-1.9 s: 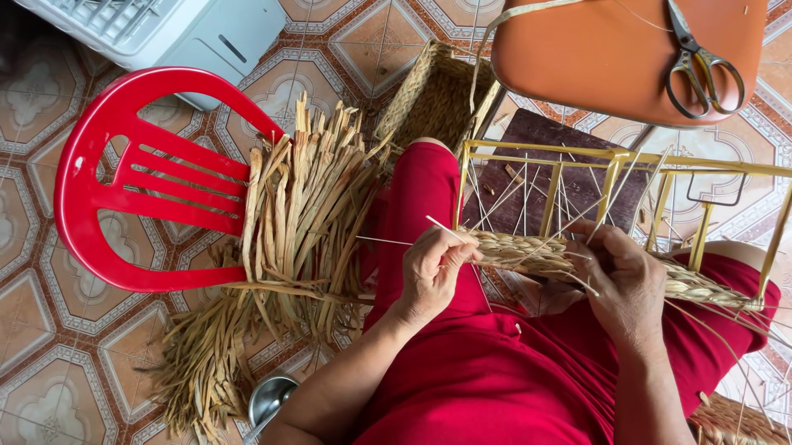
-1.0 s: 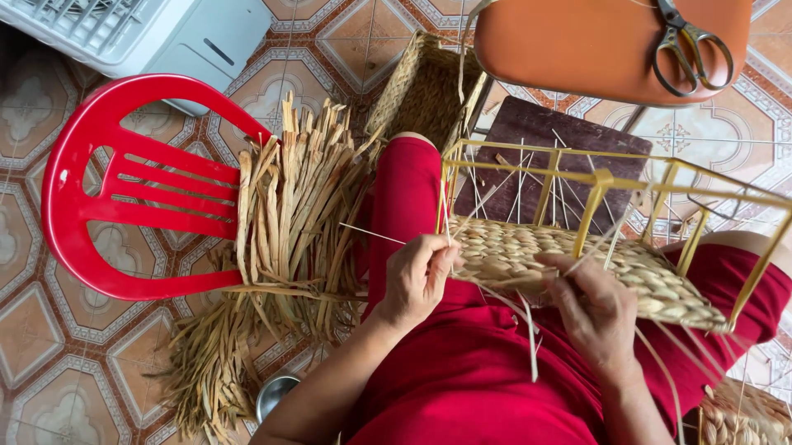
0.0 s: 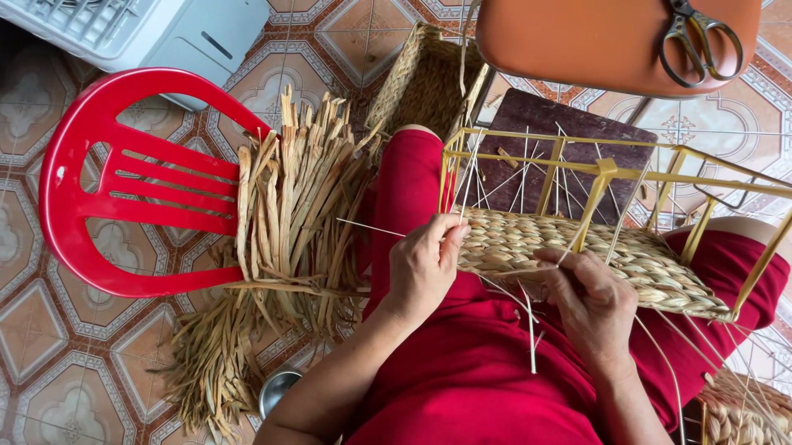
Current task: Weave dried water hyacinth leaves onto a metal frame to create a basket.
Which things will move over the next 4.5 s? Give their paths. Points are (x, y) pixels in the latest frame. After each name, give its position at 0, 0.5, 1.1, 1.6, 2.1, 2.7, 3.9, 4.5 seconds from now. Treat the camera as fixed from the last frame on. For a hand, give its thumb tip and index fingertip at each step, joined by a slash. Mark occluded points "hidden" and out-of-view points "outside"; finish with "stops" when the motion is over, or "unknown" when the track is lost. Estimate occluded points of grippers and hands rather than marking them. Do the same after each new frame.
yellow metal basket frame with woven panel: (594, 225) (594, 226) (583, 213) (585, 209) (582, 205) (574, 211) (566, 212) (547, 174)
left hand: (465, 226)/(459, 222) (456, 246)/(442, 209) (572, 304)/(584, 271) (588, 275)/(594, 250) (611, 261)/(628, 222) (657, 277)/(658, 263) (665, 289)/(642, 288) (646, 245)/(665, 220)
right hand: (546, 266)/(541, 253) (547, 266)/(553, 238) (606, 229)/(613, 221) (617, 233)/(621, 229) (646, 271)/(672, 250) (663, 331)/(669, 319) (709, 303)/(713, 304) outside

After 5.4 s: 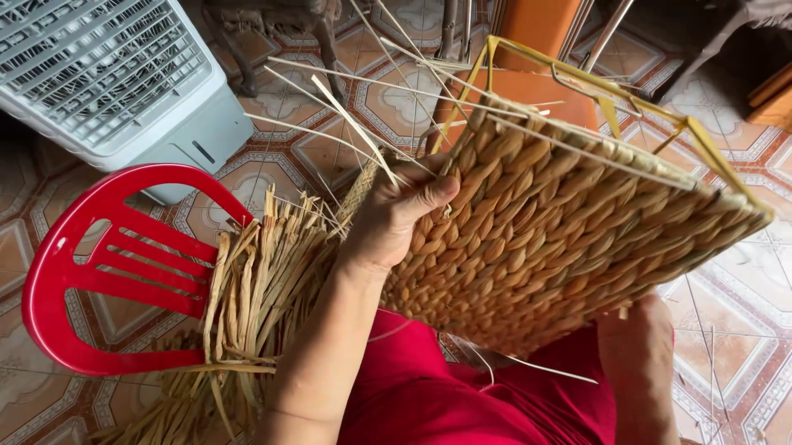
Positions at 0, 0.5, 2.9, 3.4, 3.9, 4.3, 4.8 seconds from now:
yellow metal basket frame with woven panel: (557, 204) (598, 170) (530, 274) (525, 265) stops
left hand: (452, 187)/(466, 166) (412, 129)/(456, 103) (429, 280)/(425, 265) (438, 306)/(426, 281) (442, 275)/(431, 280) (447, 286)/(437, 282) (460, 275)/(449, 280)
right hand: (617, 282)/(607, 264) (752, 255)/(737, 212) unknown

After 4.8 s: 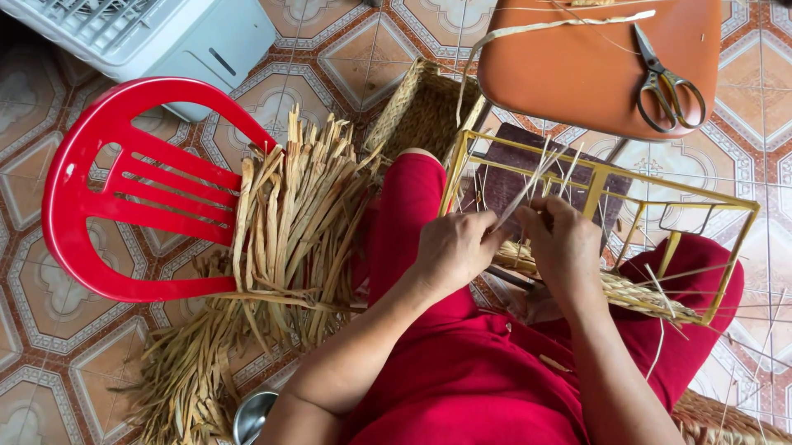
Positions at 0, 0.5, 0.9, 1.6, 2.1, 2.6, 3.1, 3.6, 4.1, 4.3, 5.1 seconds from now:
yellow metal basket frame with woven panel: (592, 225) (585, 223) (589, 216) (586, 213) (594, 212) (596, 213) (600, 211) (597, 212) (596, 213) (597, 215) (595, 208)
left hand: (504, 229)/(489, 234) (518, 241)/(510, 238) (522, 214)/(516, 204) (491, 269)/(489, 237) (521, 246)/(517, 239) (523, 253)/(513, 244) (531, 249)/(523, 240) (531, 267)/(520, 254) (528, 262)/(531, 242) (531, 260)/(527, 246) (530, 211)/(517, 215)
right hand: (524, 208)/(529, 206) (568, 222)/(563, 219) (498, 251)/(505, 220) (513, 201)/(492, 227) (528, 207)/(530, 182) (539, 291)/(523, 226) (558, 252)/(562, 243) (546, 263)/(561, 257) (556, 271)/(570, 267) (561, 287)/(586, 295) (557, 290)/(568, 268)

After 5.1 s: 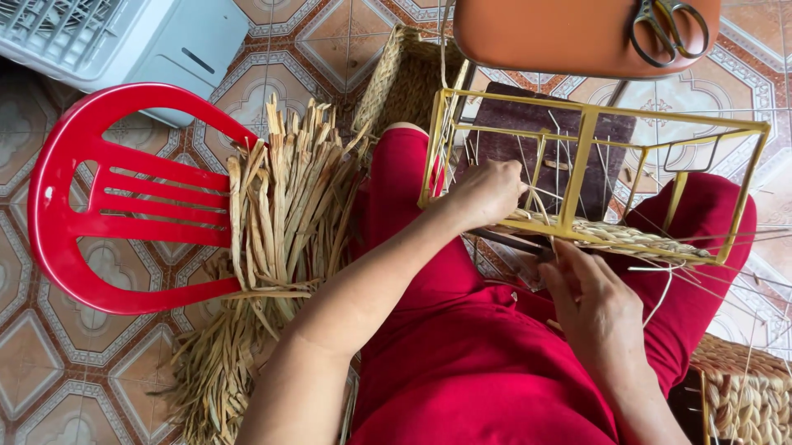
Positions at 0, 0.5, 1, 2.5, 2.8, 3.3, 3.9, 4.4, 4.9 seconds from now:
yellow metal basket frame with woven panel: (584, 176) (581, 176) (589, 179) (569, 184) stops
left hand: (520, 185)/(508, 192) (537, 175)/(533, 191) (457, 183)/(454, 150) (598, 224)/(589, 212) (594, 215)/(584, 208) (596, 238)/(596, 237) (599, 257)/(613, 248) (608, 236)/(603, 233) (608, 234)/(606, 229)
right hand: (548, 270)/(559, 245) (554, 284)/(554, 265) (566, 259)/(563, 237) (614, 211)/(637, 183) (609, 197)/(628, 177) (630, 207)/(629, 217) (640, 248)/(642, 258) (692, 249)/(689, 250) (637, 251)/(656, 223)

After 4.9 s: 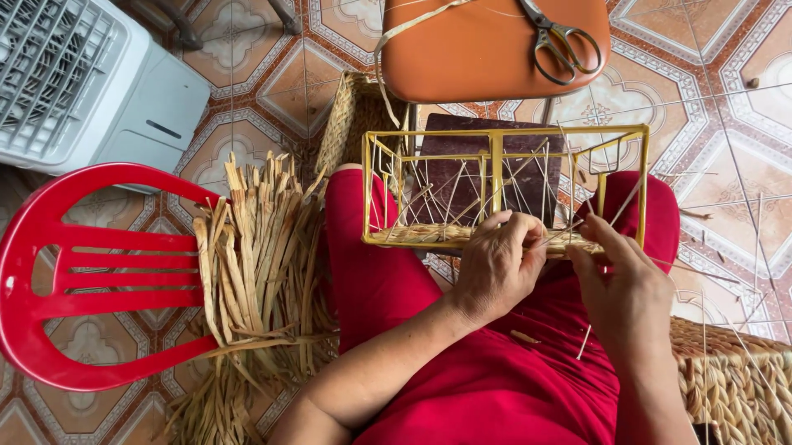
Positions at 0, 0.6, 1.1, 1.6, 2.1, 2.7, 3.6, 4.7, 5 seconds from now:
left hand: (544, 238)/(539, 233) (562, 255)/(549, 241) (561, 250)/(572, 247) (557, 246)/(559, 244) (560, 238)/(557, 237) (600, 247)/(586, 242) (596, 222)/(601, 231) (589, 249)/(583, 228) (598, 259)/(588, 242)
right hand: (575, 249)/(587, 220) (570, 212)/(576, 192) (590, 240)/(593, 233) (580, 216)/(583, 204) (602, 216)/(614, 198) (639, 218)/(636, 223) (650, 329)/(639, 304) (597, 246)/(575, 221) (620, 259)/(612, 244)

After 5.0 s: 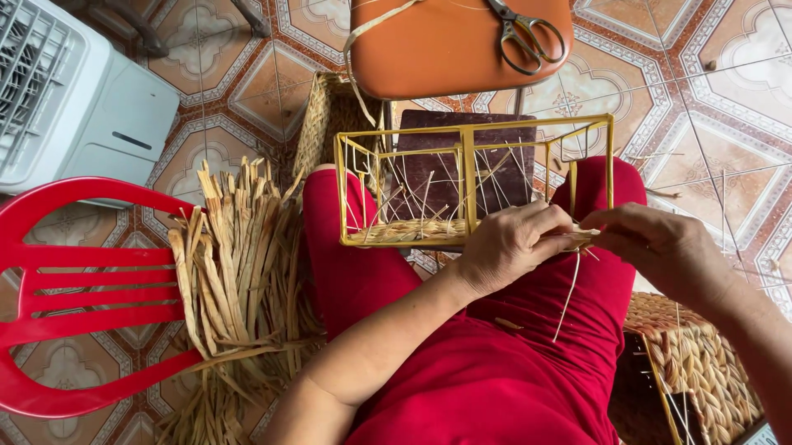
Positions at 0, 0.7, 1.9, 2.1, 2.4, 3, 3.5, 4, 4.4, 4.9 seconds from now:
yellow metal basket frame with woven panel: (474, 185) (481, 186) (471, 182) (470, 172) (473, 174) (483, 172) (481, 173) (481, 169) (475, 173) (482, 172)
left hand: (576, 244)/(566, 228) (575, 254)/(564, 242) (572, 214)/(553, 216) (557, 185)/(552, 187) (579, 177)/(571, 191) (584, 196)/(595, 176) (504, 227)/(500, 223) (497, 218)/(502, 207) (512, 236)/(498, 222) (512, 239)/(513, 218)
right hand: (597, 243)/(589, 229) (592, 248)/(598, 244) (599, 241)/(587, 247) (631, 239)/(609, 254) (622, 253)/(605, 261) (613, 249)/(611, 237) (606, 225)/(608, 226) (607, 217)/(605, 217) (587, 228)/(587, 216) (610, 214)/(598, 214)

